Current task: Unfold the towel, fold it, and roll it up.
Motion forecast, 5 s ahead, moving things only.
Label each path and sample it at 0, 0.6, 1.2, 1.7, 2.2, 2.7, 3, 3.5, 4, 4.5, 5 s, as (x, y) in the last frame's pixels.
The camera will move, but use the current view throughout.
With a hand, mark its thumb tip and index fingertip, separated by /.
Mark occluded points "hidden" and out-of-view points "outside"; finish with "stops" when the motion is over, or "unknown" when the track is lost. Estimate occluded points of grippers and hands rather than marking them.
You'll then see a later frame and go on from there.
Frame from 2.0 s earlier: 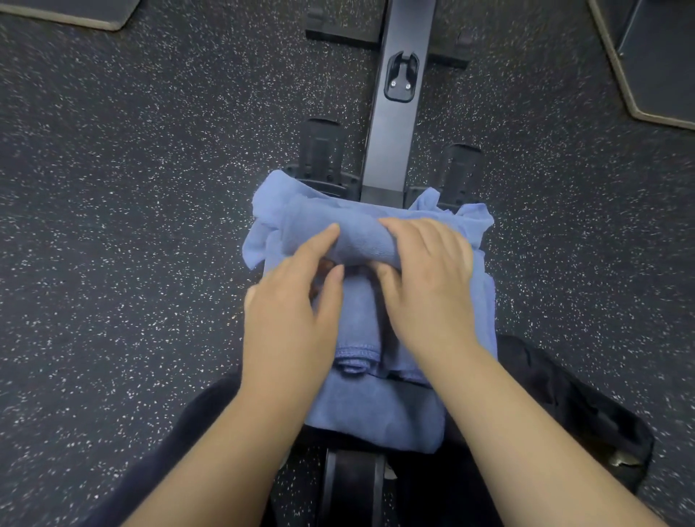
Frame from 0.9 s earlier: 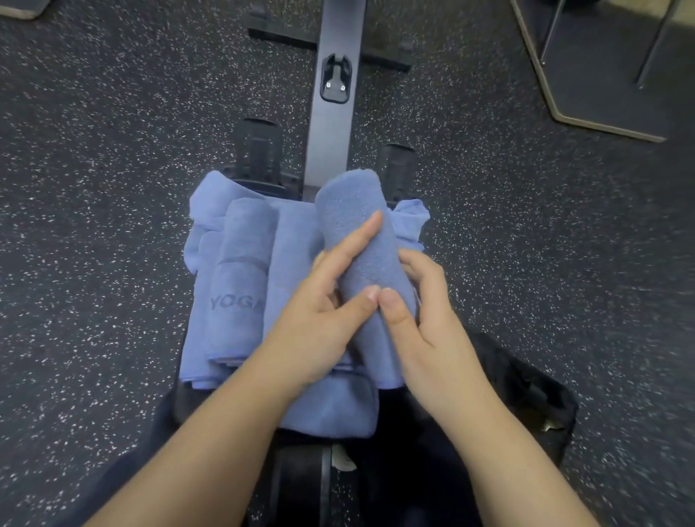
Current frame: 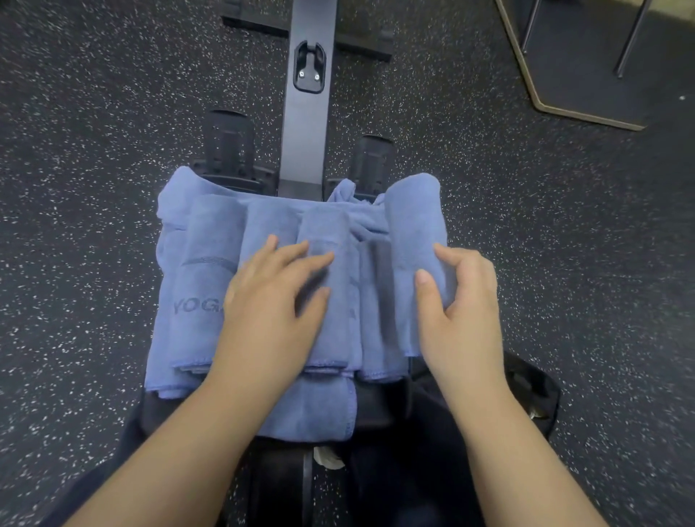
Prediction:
rolled blue towel: (418, 264) (375, 290) (375, 293) (376, 302) stops
blue microfiber towel: (223, 192) (223, 192) (223, 192) (223, 192) (223, 192) (223, 192) (259, 196) (258, 196) (264, 196) (277, 159) (245, 104)
crumpled blue towel: (356, 202) (356, 202) (356, 202) (356, 202) hidden hidden hidden hidden hidden (343, 208) (324, 177)
left hand: (325, 283)/(330, 253) (340, 296)/(336, 248) (339, 295)/(339, 258) (277, 235)/(291, 218) (256, 220)/(263, 192) (281, 251)/(272, 203) (280, 248)/(275, 207) (281, 251)/(274, 207) (284, 251)/(275, 208) (283, 248)/(276, 204) (281, 246)/(276, 211)
right hand: (418, 275)/(426, 250) (363, 288)/(374, 267) (359, 278)/(387, 237) (375, 174)/(377, 133) (323, 217)/(297, 173) (318, 229)/(290, 198) (322, 220)/(300, 209) (310, 225)/(293, 202) (312, 233)/(293, 196) (325, 174)/(292, 119) (295, 125)/(268, 47)

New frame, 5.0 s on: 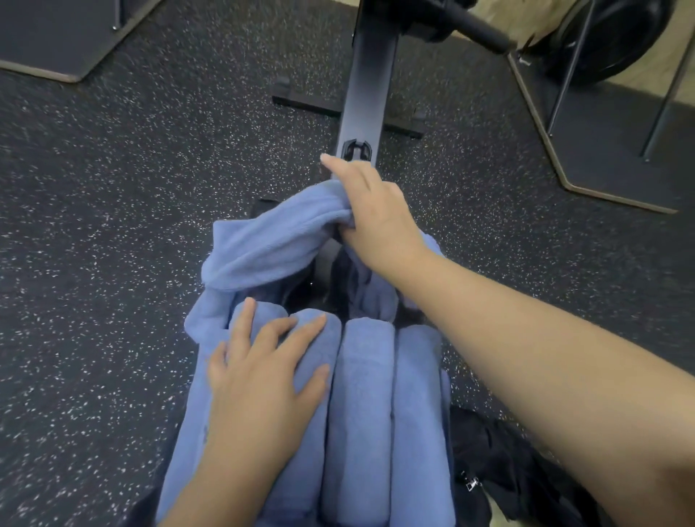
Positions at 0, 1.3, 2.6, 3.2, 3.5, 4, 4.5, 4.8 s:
crumpled blue towel: (371, 285) hidden outside hidden hidden hidden hidden hidden

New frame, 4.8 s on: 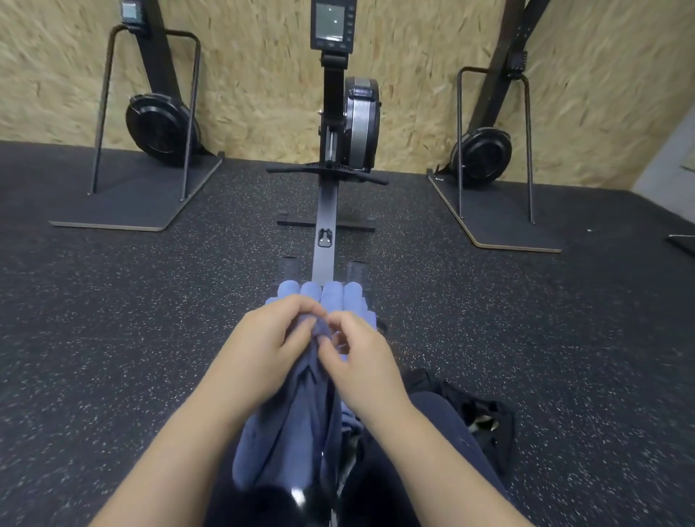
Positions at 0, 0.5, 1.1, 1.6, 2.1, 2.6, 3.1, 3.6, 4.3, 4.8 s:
blue microfiber towel: (296, 407) (288, 389) (280, 381) (293, 365) (325, 332) (309, 406) (324, 336) (314, 381) (310, 389) (346, 379)
left hand: (313, 321)/(331, 319) (290, 309)/(307, 291) (275, 295)/(292, 292) (264, 283)/(267, 296) (299, 301)/(303, 272) (316, 296)/(317, 305) (264, 254)/(269, 260) (306, 291)/(303, 277) (301, 286)/(294, 273) (345, 327)/(358, 306)
right hand: (317, 338)/(313, 328) (308, 324)/(300, 323) (305, 327)/(301, 321) (336, 326)/(333, 330) (353, 297)/(354, 307) (332, 311)/(332, 293) (421, 302)/(419, 287) (346, 296)/(347, 313) (321, 330)/(330, 314) (356, 296)/(346, 293)

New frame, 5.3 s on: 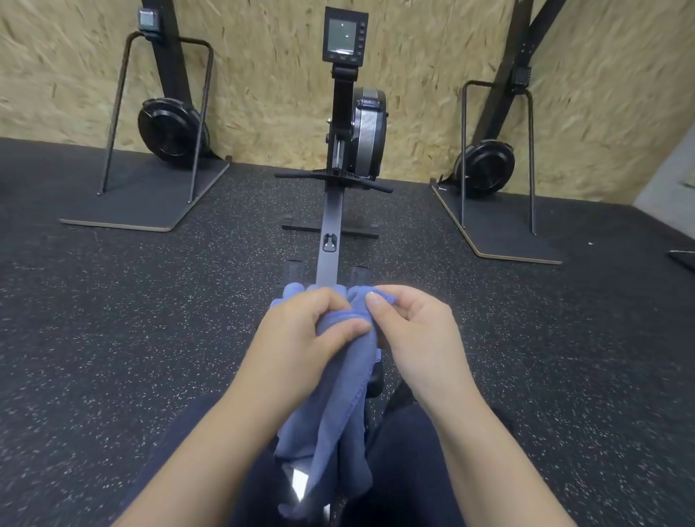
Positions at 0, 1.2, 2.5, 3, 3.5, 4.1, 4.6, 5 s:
blue microfiber towel: (337, 391) (342, 398) (384, 339) (377, 332) (382, 366) (382, 370) (357, 387) (377, 390)
left hand: (363, 320)/(356, 329) (365, 296)/(353, 295) (268, 248)/(266, 249) (261, 238)/(258, 257) (260, 203)/(265, 224) (368, 264)/(398, 253) (396, 244)/(379, 250) (405, 232)/(379, 245)
right hand: (368, 297)/(358, 297) (380, 290)/(357, 284) (513, 251)/(490, 247) (518, 245)/(497, 241) (520, 232)/(527, 269) (408, 233)/(393, 249) (396, 239)/(378, 243) (385, 246)/(394, 245)

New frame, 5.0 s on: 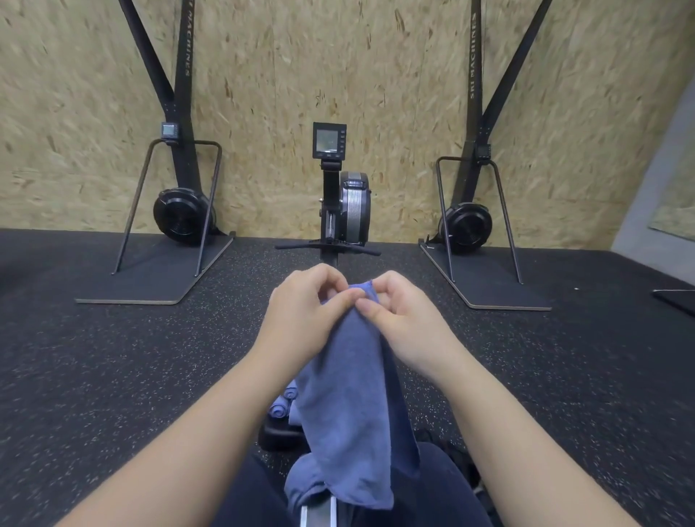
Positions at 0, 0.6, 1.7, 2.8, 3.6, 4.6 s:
blue microfiber towel: (353, 397) (379, 372) (331, 377) (321, 337) (322, 363) (322, 358)
left hand: (364, 288)/(347, 297) (322, 326)/(321, 301) (313, 344)/(303, 338) (302, 305)/(304, 301) (311, 339)/(307, 322) (305, 387)/(307, 378)
right hand: (353, 298)/(358, 297) (406, 279)/(401, 284) (369, 325)/(368, 324) (349, 302)/(346, 303) (339, 336)/(338, 325) (334, 388)/(337, 381)

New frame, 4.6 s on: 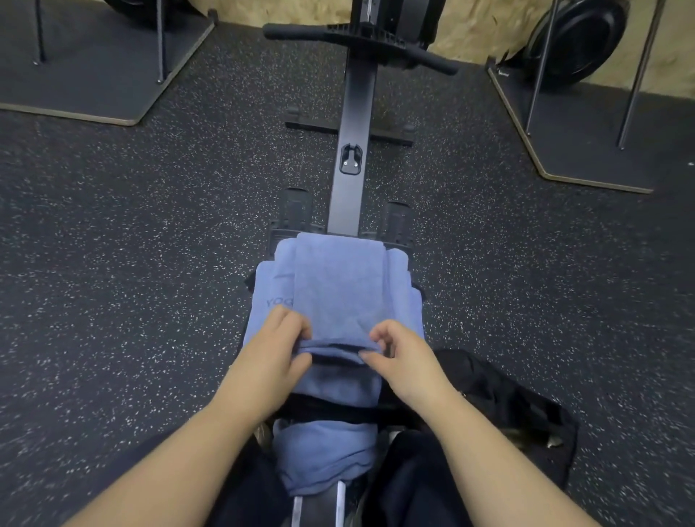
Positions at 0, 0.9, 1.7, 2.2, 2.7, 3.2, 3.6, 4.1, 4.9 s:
left hand: (304, 351)/(308, 342) (302, 352)/(314, 338) (318, 372)/(337, 339) (309, 335)/(323, 317) (308, 325)/(318, 316) (292, 343)/(296, 323) (323, 353)/(326, 352) (319, 336)/(326, 330) (298, 329)/(287, 330)
right hand: (359, 351)/(367, 343) (366, 339)/(381, 342) (382, 347)/(369, 321) (324, 355)/(339, 330) (337, 333)/(338, 311) (382, 333)/(370, 311) (396, 351)/(376, 348) (363, 364)/(369, 352) (367, 329)/(380, 332)

